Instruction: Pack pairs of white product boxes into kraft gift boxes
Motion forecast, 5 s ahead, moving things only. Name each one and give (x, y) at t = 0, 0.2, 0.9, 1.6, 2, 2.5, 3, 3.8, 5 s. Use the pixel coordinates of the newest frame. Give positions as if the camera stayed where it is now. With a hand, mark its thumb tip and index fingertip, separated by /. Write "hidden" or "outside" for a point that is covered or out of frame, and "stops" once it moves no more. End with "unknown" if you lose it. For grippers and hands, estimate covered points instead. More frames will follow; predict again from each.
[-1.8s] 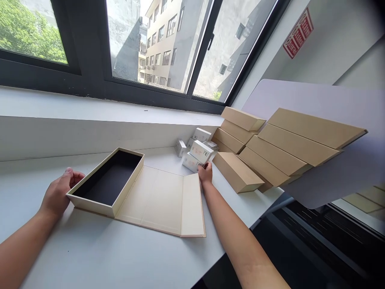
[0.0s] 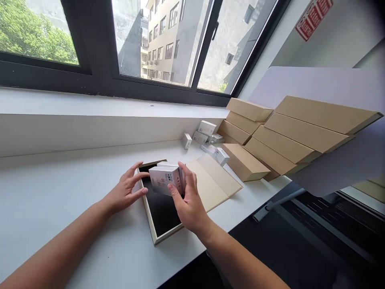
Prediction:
kraft gift box: (171, 197) (168, 204) (164, 209) (169, 214) (169, 214) (169, 214) (169, 214) (169, 214) (167, 211)
pair of white product boxes: (167, 179) (171, 177) (181, 177) (154, 207) (161, 212) (169, 221) (164, 218) (167, 220) (146, 201)
left hand: (147, 189)/(149, 175) (139, 190)/(124, 193) (136, 184)/(114, 194) (143, 187)/(152, 183) (153, 188)/(154, 177) (158, 210)/(152, 194) (157, 194)/(151, 192) (155, 195)/(142, 200) (138, 169)/(151, 178)
right hand: (173, 185)/(181, 162) (178, 180)/(186, 167) (189, 181)/(212, 163) (178, 195)/(172, 186) (170, 230)/(163, 211) (193, 254)/(185, 222) (165, 237)/(169, 205) (172, 224)/(175, 209) (162, 210)/(149, 185)

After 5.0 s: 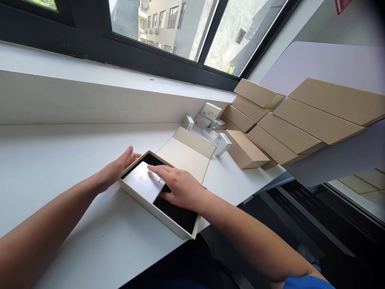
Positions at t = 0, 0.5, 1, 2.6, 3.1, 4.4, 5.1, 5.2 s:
pair of white product boxes: (218, 142) (218, 142) (216, 138) (211, 133) (217, 119) (175, 198) (176, 206) (176, 206)
left hand: (135, 148)/(149, 159) (128, 148)/(135, 151) (132, 151)/(135, 152) (135, 157)/(135, 157) (135, 157)/(135, 159) (135, 163)/(133, 165) stops
right hand: (160, 192)/(147, 166) (158, 186)/(159, 178) (215, 142)/(222, 143) (204, 137)/(211, 130) (216, 129)/(219, 117) (183, 179)/(164, 178) (157, 188)/(169, 195) (156, 187)/(171, 195)

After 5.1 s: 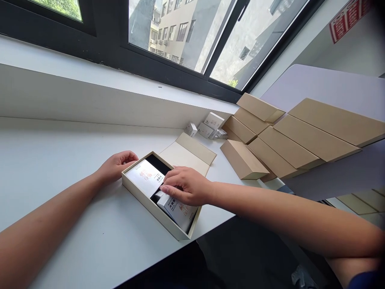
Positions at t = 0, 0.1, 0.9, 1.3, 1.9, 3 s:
kraft gift box: (165, 193) (165, 193) (166, 191) (166, 191) (176, 174) (107, 143)
left hand: (140, 164)/(138, 164) (140, 164)/(138, 165) (140, 164)/(138, 164) (141, 165)/(139, 164) (133, 150)/(133, 149) (60, 121)/(66, 130)
right hand: (161, 189)/(171, 197) (160, 188)/(173, 198) (165, 182)/(167, 193) (198, 152)/(194, 147) (215, 135)/(222, 138) (108, 191)/(131, 150)

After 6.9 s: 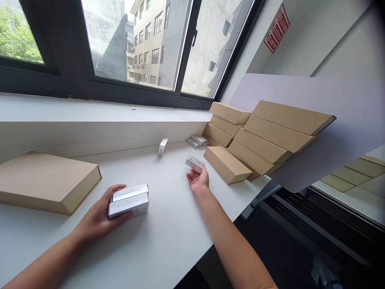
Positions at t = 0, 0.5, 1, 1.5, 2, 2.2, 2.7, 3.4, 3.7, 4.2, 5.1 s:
pair of white product boxes: (129, 201) (127, 200) (127, 200) (117, 203) (118, 216) (119, 214) (121, 210) (120, 213) stops
white product box: (195, 164) (179, 166) (181, 161) (186, 164) (183, 162) (172, 159) (160, 162) (159, 161) (156, 165) (148, 173) (148, 173)
white product box: (163, 147) (163, 147) (163, 147) (163, 147) (163, 147) (163, 147) (158, 146) (152, 150) (152, 150) (141, 152) (136, 174)
left hand: (131, 209)/(126, 189) (129, 206)/(123, 185) (131, 206)/(123, 184) (118, 188)/(118, 181) (120, 198)/(125, 190) (121, 197)/(126, 191) (123, 194)/(126, 192) (123, 195)/(126, 194) (123, 194)/(126, 194) (124, 197)/(127, 194) (122, 196)/(124, 192)
right hand: (200, 164)/(196, 167) (186, 164)/(187, 164) (188, 163)/(189, 164) (194, 165)/(196, 166) (181, 159)/(187, 154) (171, 158)/(172, 156) (156, 156)/(162, 143) (161, 156)/(167, 155) (158, 159)/(168, 160) (146, 158)/(150, 148) (140, 187)/(132, 173)

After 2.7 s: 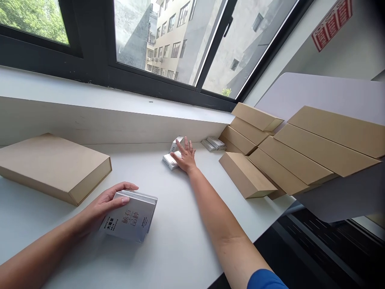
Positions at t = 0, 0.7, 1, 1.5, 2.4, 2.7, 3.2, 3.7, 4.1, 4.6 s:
white product box: (172, 161) (172, 161) (170, 165) (163, 176) stops
white product box: (177, 144) (171, 148) (171, 148) (156, 149) (154, 177) (161, 180) (172, 163) (172, 162) (171, 164) (166, 165)
left hand: (133, 194)/(136, 190) (133, 195)/(135, 193) (133, 194)/(135, 192) (134, 198)/(136, 193) (132, 196)/(133, 189) (132, 195)/(134, 188) (135, 198)/(138, 195) (133, 199)/(136, 193) (128, 191)/(127, 183) unknown
right hand: (169, 153)/(176, 140) (174, 154)/(180, 154) (171, 157)/(181, 159) (158, 155)/(163, 144) (150, 187)/(143, 170) (157, 169)/(155, 160) (158, 171)/(158, 157) (161, 176)/(162, 159) (160, 166)/(165, 153) (153, 179)/(164, 150)

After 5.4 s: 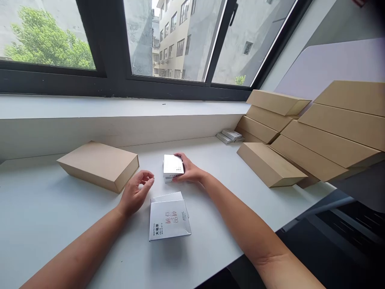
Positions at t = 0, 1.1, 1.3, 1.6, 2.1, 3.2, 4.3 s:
pair of white product boxes: (170, 217) (170, 217) (170, 217) (170, 217) (170, 217) (167, 225) (206, 209)
white product box: (173, 165) (153, 172) (163, 178) (160, 177) (153, 172) stops
kraft gift box: (270, 165) (270, 165) (270, 165) (270, 165) (267, 163) (252, 184) (252, 184)
left hand: (152, 178)/(153, 179) (158, 184)/(146, 167) (165, 195)/(158, 174) (162, 191)/(154, 174) (158, 185)/(144, 169) (169, 208)/(173, 185) (174, 219)/(187, 200)
right hand: (174, 181)/(173, 155) (184, 167)/(177, 156) (184, 163)/(180, 155) (199, 164)/(198, 158) (267, 169)/(287, 163) (178, 261)/(159, 206) (215, 229)/(199, 199)

